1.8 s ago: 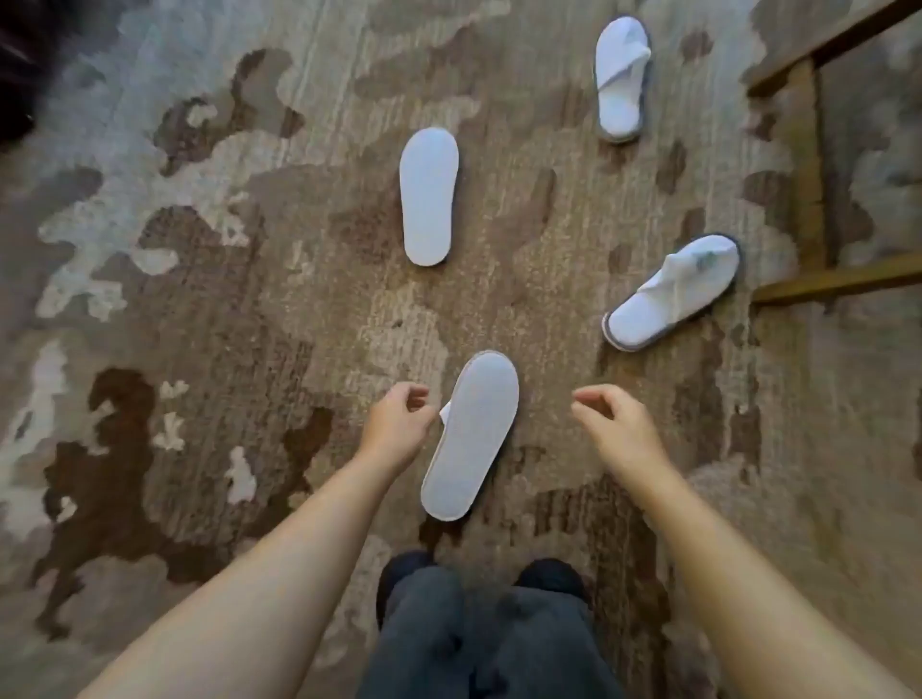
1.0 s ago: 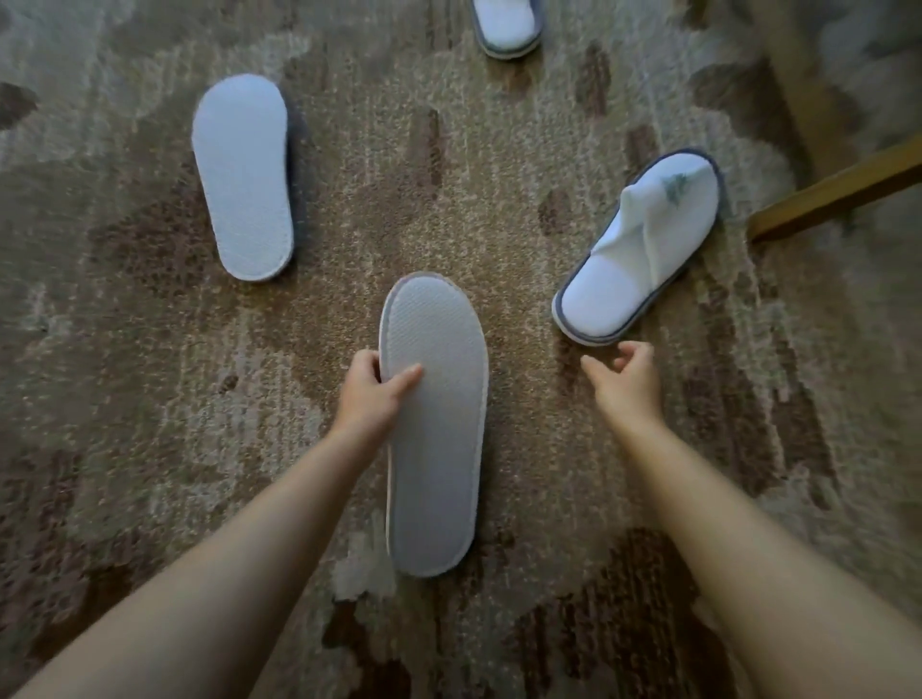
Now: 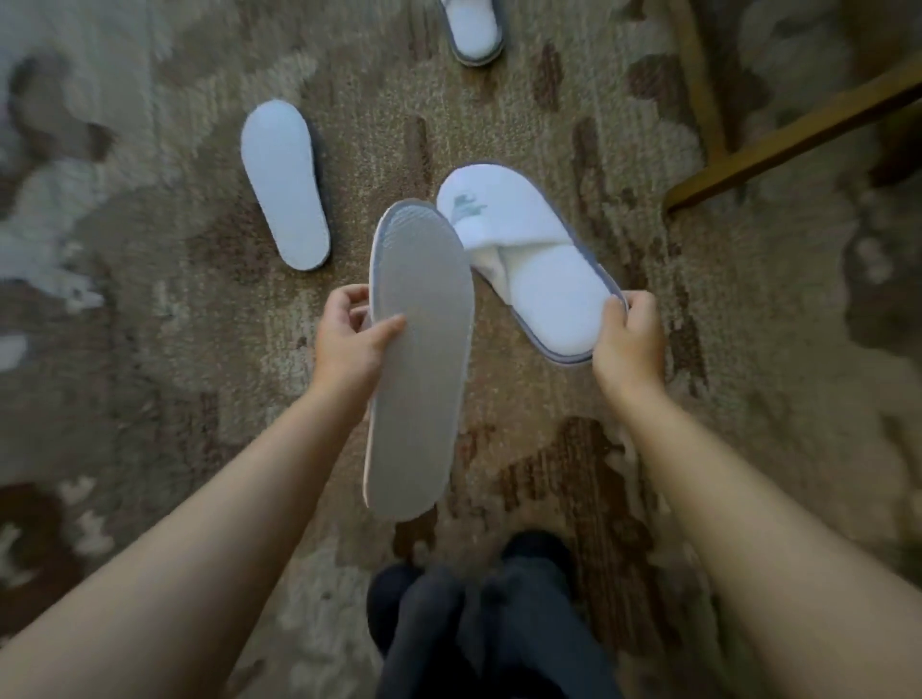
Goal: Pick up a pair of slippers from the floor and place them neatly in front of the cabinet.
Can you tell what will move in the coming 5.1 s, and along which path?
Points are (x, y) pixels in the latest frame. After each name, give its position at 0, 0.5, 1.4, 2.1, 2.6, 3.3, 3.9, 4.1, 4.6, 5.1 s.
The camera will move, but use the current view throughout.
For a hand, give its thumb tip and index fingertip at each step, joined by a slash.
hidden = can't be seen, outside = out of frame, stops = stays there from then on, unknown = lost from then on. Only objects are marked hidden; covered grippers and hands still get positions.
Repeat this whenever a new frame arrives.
white slipper with gray trim: (418, 360) hidden hidden hidden hidden hidden outside outside outside outside
white slipper with gray trim: (527, 262) hidden hidden hidden hidden hidden outside outside outside outside

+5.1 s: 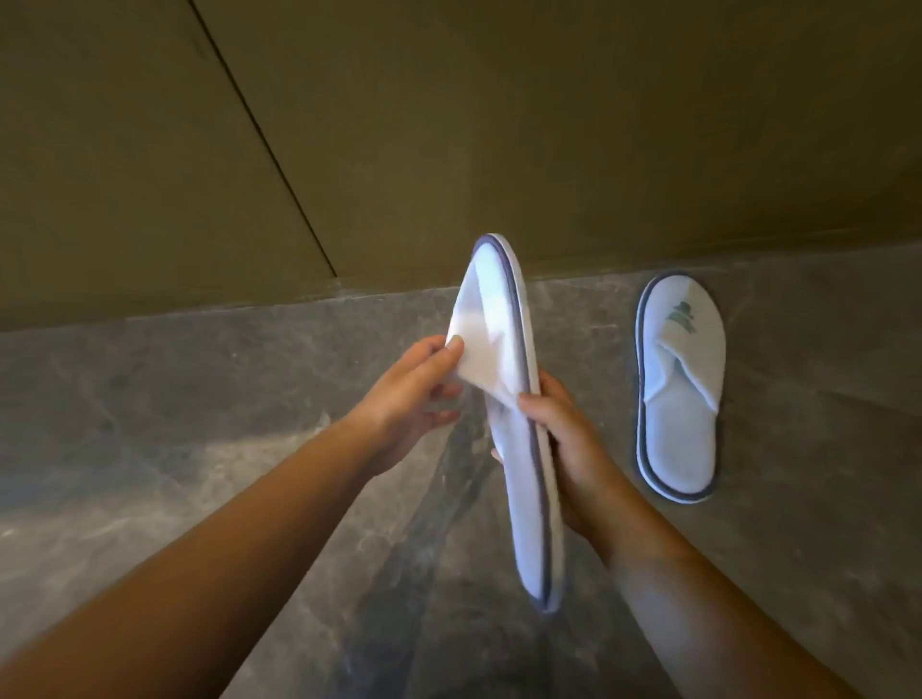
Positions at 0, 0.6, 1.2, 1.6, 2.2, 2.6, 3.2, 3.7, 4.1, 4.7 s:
white slipper with gray trim: (513, 418) (420, 425) (311, 433) (316, 422) (292, 413) stops
white slipper with gray trim: (680, 386) (680, 386) (680, 386) (680, 386) (680, 386) (680, 386) (610, 397) (369, 417) (157, 427) (97, 437)
left hand: (461, 342)/(478, 350) (395, 413)/(379, 392) (320, 456)/(264, 411) (363, 485)/(290, 422) (354, 463)/(296, 391) (361, 480)/(338, 420) (365, 474)/(343, 415) (328, 501)/(300, 430) (334, 524)/(303, 435) (331, 528)/(316, 440)
right hand: (501, 401)/(487, 361) (459, 417)/(458, 392) (391, 494)/(414, 431) (401, 492)/(413, 433) (440, 469)/(458, 426) (597, 465)/(669, 440) (586, 484)/(625, 470) (430, 500)/(484, 453) (393, 499)/(442, 418) (403, 511)/(435, 432)

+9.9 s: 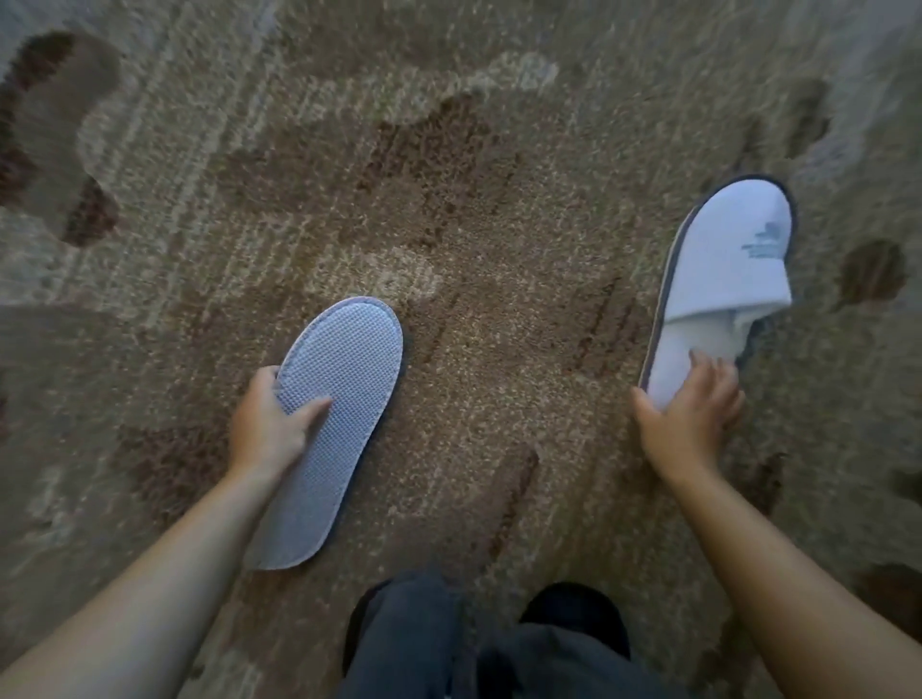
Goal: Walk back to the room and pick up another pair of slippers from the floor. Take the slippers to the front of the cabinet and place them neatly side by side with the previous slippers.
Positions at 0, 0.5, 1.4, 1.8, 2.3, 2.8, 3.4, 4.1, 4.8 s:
white slipper with gray trim: (326, 429) (453, 373) hidden hidden hidden hidden hidden hidden hidden
left hand: (329, 394)/(292, 375) (448, 327)/(433, 305) unknown
right hand: (633, 389)/(689, 353) (679, 369)/(720, 371) unknown

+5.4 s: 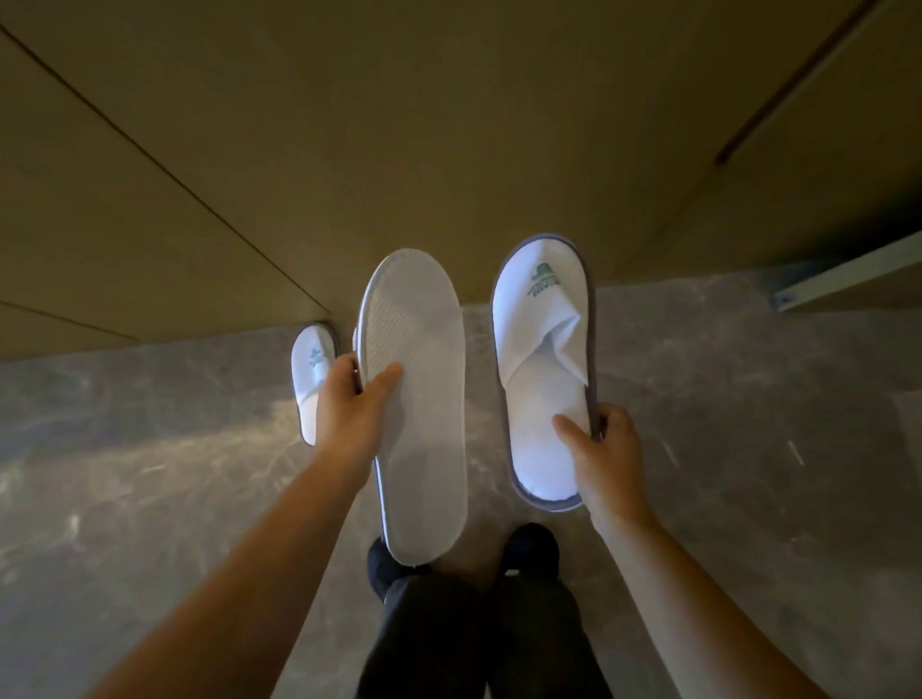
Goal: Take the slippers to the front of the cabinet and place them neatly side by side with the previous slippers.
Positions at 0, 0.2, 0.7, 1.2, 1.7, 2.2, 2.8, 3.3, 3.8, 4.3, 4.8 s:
white slipper with gray trim: (415, 406) (435, 402) (472, 373) (508, 385) (501, 386) (555, 377) (574, 401) (549, 382) stops
white slipper with gray trim: (546, 372) (513, 384) (521, 360) (533, 346) (533, 346) (533, 346) (523, 362) (473, 367) (461, 387) (446, 376) (443, 372)
left hand: (395, 361)/(386, 366) (418, 369)/(415, 371) (464, 351)/(462, 348) (499, 356)/(503, 363) (497, 382)/(492, 368) (502, 383)/(483, 360) (520, 395)/(490, 366) (464, 384)/(448, 374) (457, 407)/(445, 393) (411, 412)/(393, 378) (409, 418)/(394, 381)
right hand: (551, 413)/(571, 405) (518, 407)/(532, 405) (521, 372)/(533, 370) (484, 395)/(516, 357) (511, 372)/(494, 371) (551, 390)/(561, 385) (571, 410)/(581, 403) (549, 390)/(564, 383) (468, 391)/(482, 374) (454, 383)/(470, 366) (432, 418)/(450, 378)

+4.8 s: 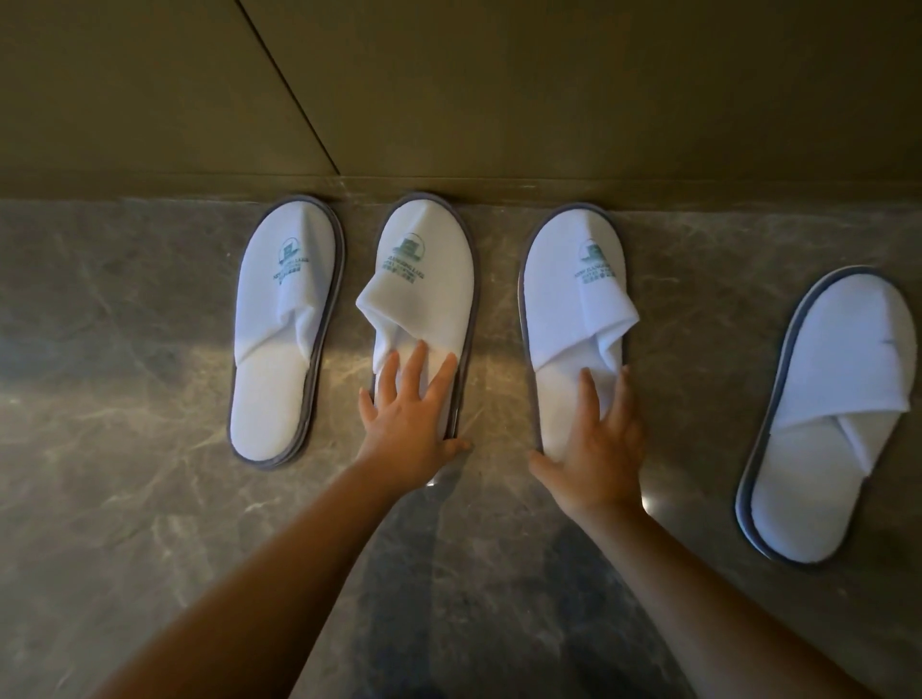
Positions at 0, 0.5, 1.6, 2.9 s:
white slipper with gray trim: (827, 415) (827, 415) (829, 408) (712, 348)
left hand: (469, 438)/(449, 348) (471, 442)/(454, 350) (595, 452)/(589, 370) (596, 458)/(594, 375)
right hand: (520, 447)/(578, 365) (512, 444)/(571, 366) (705, 487)/(844, 462) (652, 460)/(701, 395)

